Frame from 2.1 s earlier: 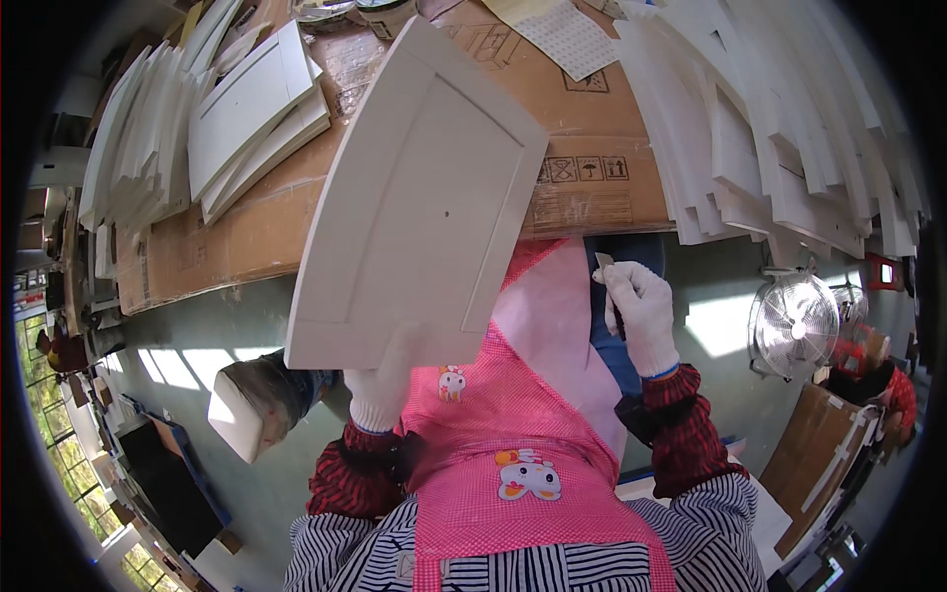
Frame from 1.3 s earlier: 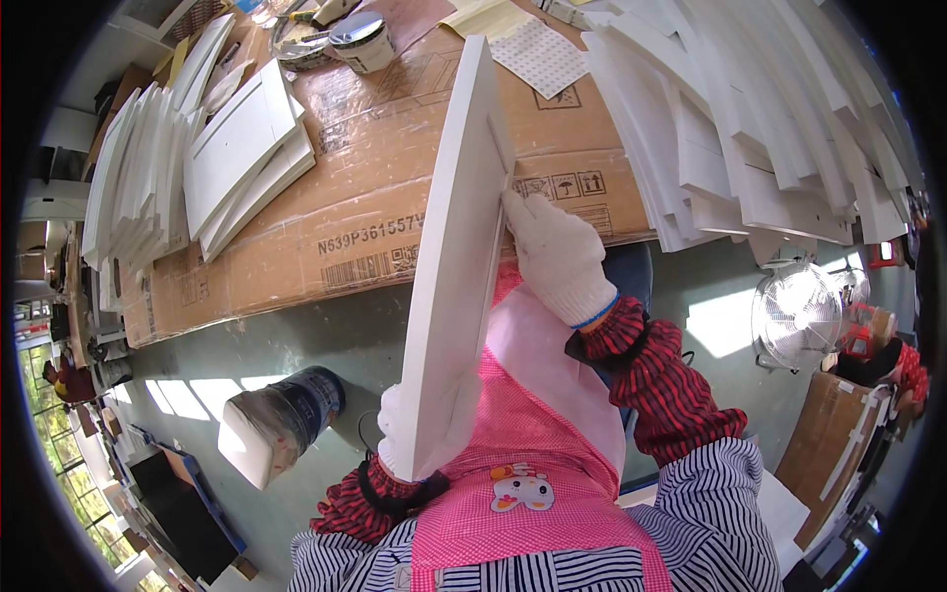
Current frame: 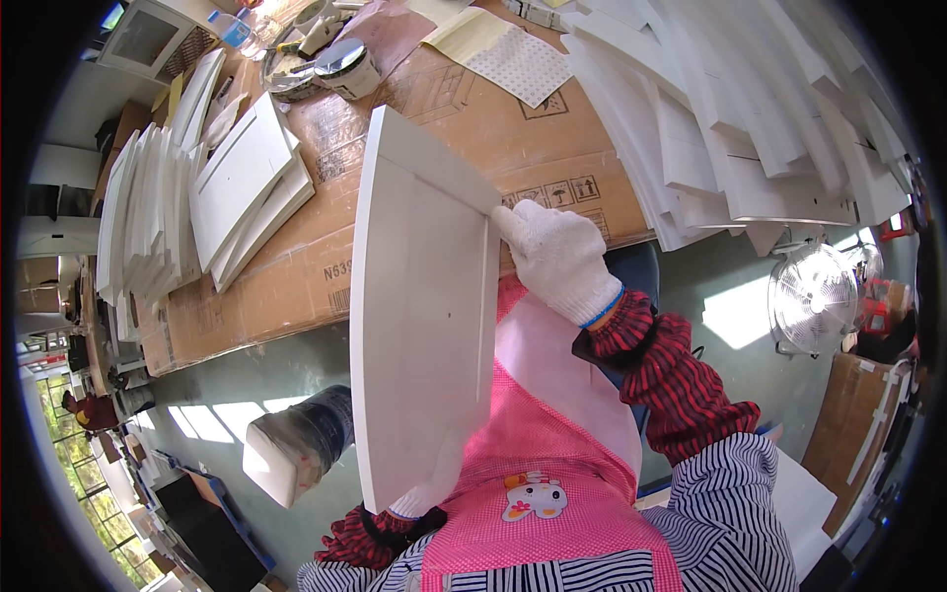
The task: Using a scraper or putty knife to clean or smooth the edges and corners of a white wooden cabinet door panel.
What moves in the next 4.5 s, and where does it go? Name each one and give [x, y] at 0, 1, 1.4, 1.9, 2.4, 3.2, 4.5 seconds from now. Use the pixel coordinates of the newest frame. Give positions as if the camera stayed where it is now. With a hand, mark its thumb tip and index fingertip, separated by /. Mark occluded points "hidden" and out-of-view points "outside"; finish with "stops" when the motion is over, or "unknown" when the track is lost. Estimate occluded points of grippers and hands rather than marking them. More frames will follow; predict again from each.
white cabinet door panel: [436, 308] [446, 304] [444, 303] [458, 302] [453, 308] [450, 312] [409, 318]
small flat metal scraper: [499, 216] [500, 212] [494, 243] [498, 327] [504, 383] [515, 385] [614, 309]
left hand: [450, 430]/[447, 414] [461, 430]/[456, 410] [460, 422]/[463, 414] [474, 426]/[481, 408] [488, 426]/[490, 407] [480, 430]/[483, 411] [380, 433]/[383, 419]
right hand: [512, 233]/[500, 217] [515, 222]/[500, 201] [514, 266]/[496, 241] [520, 354]/[504, 332] [522, 410]/[503, 377] [512, 389]/[507, 382] [620, 293]/[611, 358]

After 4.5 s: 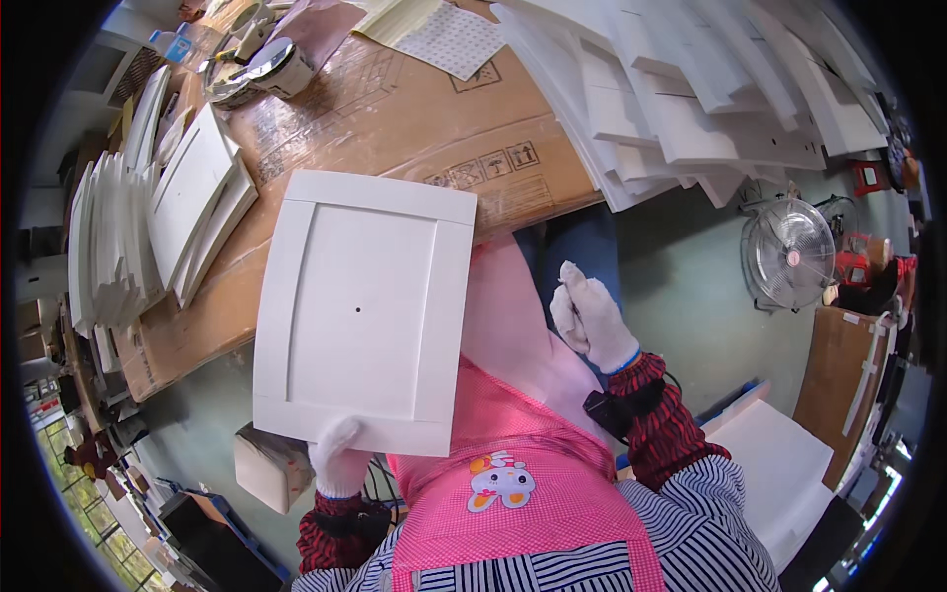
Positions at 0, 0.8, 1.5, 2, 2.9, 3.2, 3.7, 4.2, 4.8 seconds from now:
white cabinet door panel: [360, 309] [443, 314] [511, 316] [507, 323] [452, 309] [437, 307] [362, 288] [374, 285] [375, 288]
small flat metal scraper: [567, 277] [697, 297] [678, 319] [590, 217] [483, 278] [534, 150] hidden hidden hidden
left hand: [345, 428]/[347, 414] [369, 427]/[378, 425] [431, 410]/[447, 390] [436, 417]/[440, 363] [412, 412]/[405, 370] [384, 415]/[374, 372] [358, 410]/[341, 382] [373, 418]/[360, 397] [379, 422]/[371, 404]
right hand: [571, 259]/[569, 328] [695, 284]/[680, 338] [658, 321]/[618, 328] [548, 279]/[536, 243] [486, 307]/[475, 294] [501, 154]/[496, 154] [402, 157]/[387, 148] [450, 237]/[428, 199] [475, 353]/[455, 343]

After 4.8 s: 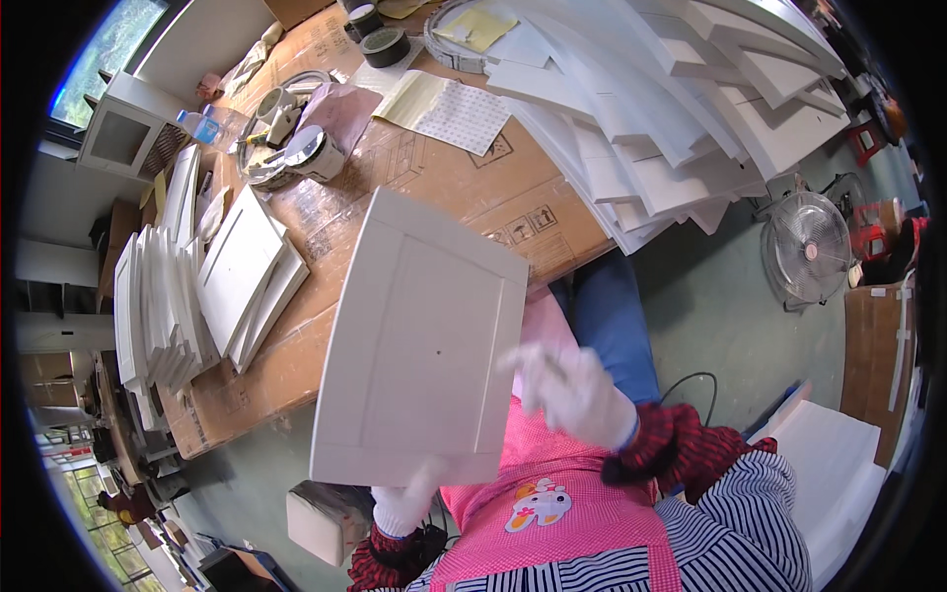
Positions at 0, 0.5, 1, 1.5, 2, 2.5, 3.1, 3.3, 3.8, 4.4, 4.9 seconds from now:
white cabinet door panel: [429, 348] [401, 354] [431, 378] [442, 393] [448, 396] stops
small flat metal scraper: hidden hidden [513, 302] [525, 369] [524, 373] stops
left hand: [440, 464]/[432, 448] [366, 459]/[344, 431] [401, 464]/[380, 439] [404, 473]/[382, 454] [424, 483]/[395, 463] [428, 494]/[393, 467] [432, 493]/[403, 466] [432, 492]/[402, 467] [436, 495]/[408, 470] stops
right hand: [523, 394]/[504, 388] [507, 351]/[498, 325] [516, 310]/[511, 297] [529, 375]/[530, 368] [532, 377]/[533, 372] [530, 381]/[535, 378] [532, 395]/[530, 390] [531, 379]/[535, 376] [533, 382]/[544, 384] stops

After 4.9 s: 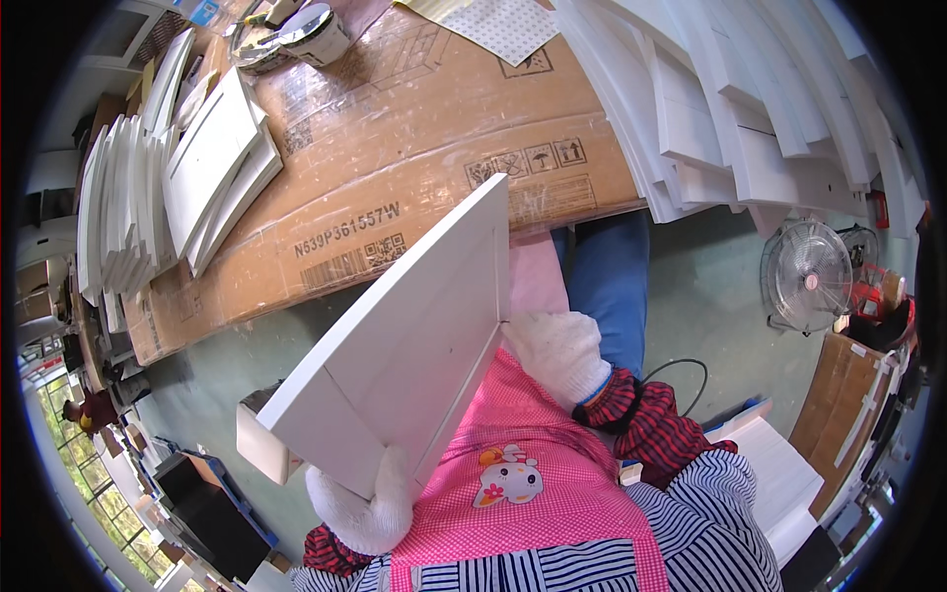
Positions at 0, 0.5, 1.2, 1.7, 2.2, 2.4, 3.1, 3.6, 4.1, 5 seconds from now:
white cabinet door panel: [422, 342] [423, 345] [421, 342] [421, 342] [417, 340] [416, 341] [421, 343] [422, 344] [407, 333] [463, 338]
small flat metal scraper: [507, 324] [504, 372] [507, 321] [500, 380] [510, 342] [540, 319] [508, 322] [530, 302] [568, 297] [648, 306]
left hand: [386, 457]/[359, 426] [392, 456]/[365, 424] [389, 456]/[361, 425] [388, 455]/[361, 417] [381, 449]/[348, 411] [379, 448]/[346, 409] [388, 451]/[359, 420] [395, 449]/[373, 425] [338, 411]/[313, 384] [341, 369]/[347, 355]
right hand: [517, 335]/[520, 334] [503, 357]/[512, 353] [516, 331]/[522, 334] [500, 365]/[502, 359] [521, 352]/[512, 331] [535, 331]/[534, 324] [512, 332]/[523, 331] [522, 322]/[521, 316] [565, 279]/[550, 264] [675, 280]/[631, 318]

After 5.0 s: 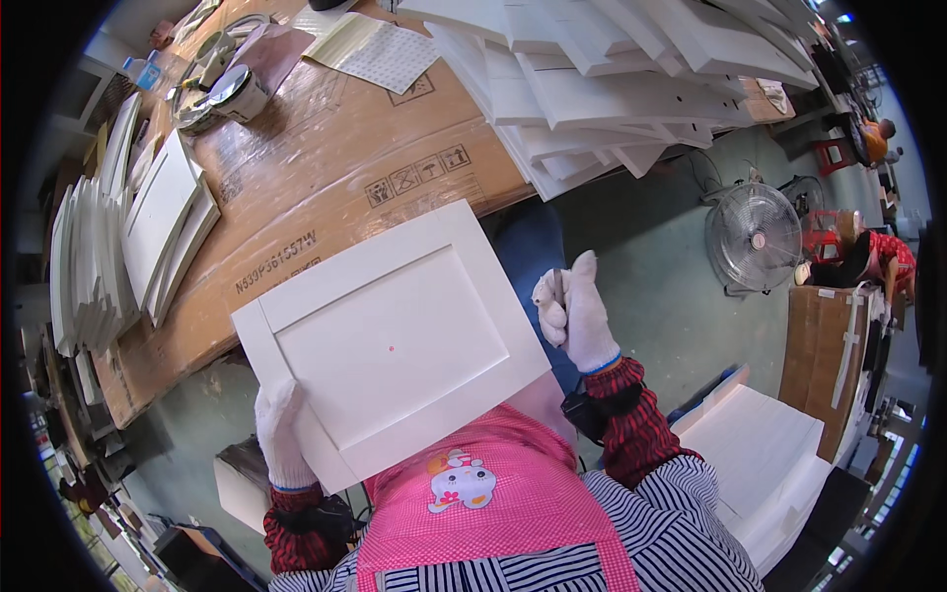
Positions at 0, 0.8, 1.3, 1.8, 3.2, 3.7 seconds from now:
white cabinet door panel: [391, 346] [536, 340] [554, 370] [537, 365] [621, 337] [594, 317]
small flat metal scraper: [559, 283] [648, 337] [651, 360] hidden hidden [676, 357]
left hand: [284, 386]/[289, 374] [446, 327]/[456, 322] [475, 397]/[485, 349] [434, 410]/[456, 371] [514, 346]/[523, 297] [501, 356]/[518, 308]
right hand: [580, 252]/[546, 299] [634, 337]/[609, 336] [654, 358]/[630, 348] [608, 405]/[604, 392] [657, 363]/[649, 329] [673, 355]/[649, 329]

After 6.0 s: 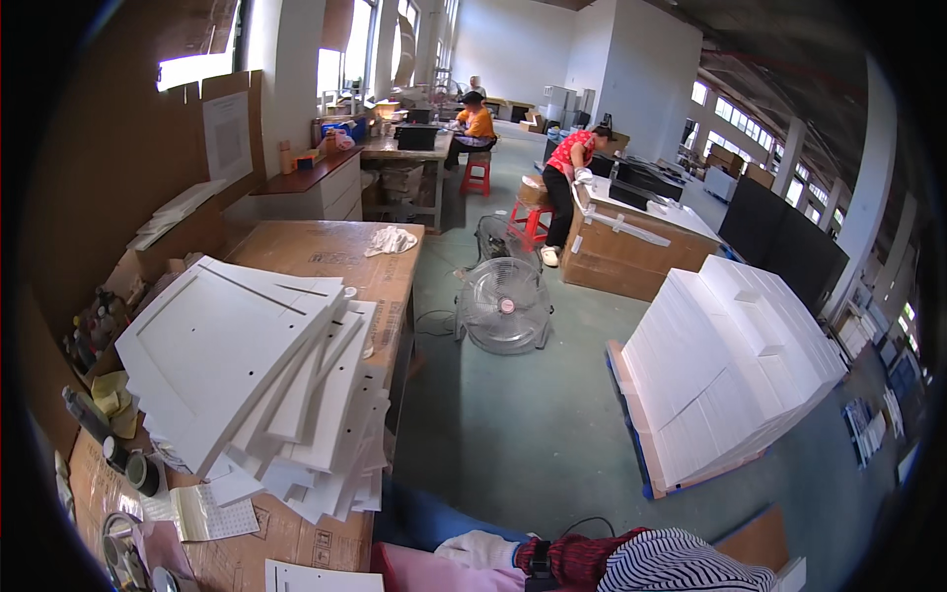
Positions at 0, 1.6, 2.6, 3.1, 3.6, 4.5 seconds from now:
white cabinet door panel: [323, 580] [491, 549] [463, 569] [469, 551] [468, 548] [483, 544]
small flat metal scraper: hidden hidden outside outside [447, 564] outside
left hand: outside outside/[459, 591] outside outside outside outside
right hand: [440, 552]/[437, 553] [503, 484]/[499, 481] [456, 580]/[445, 591] [435, 590]/outside [420, 565]/[399, 564] [372, 576]/outside

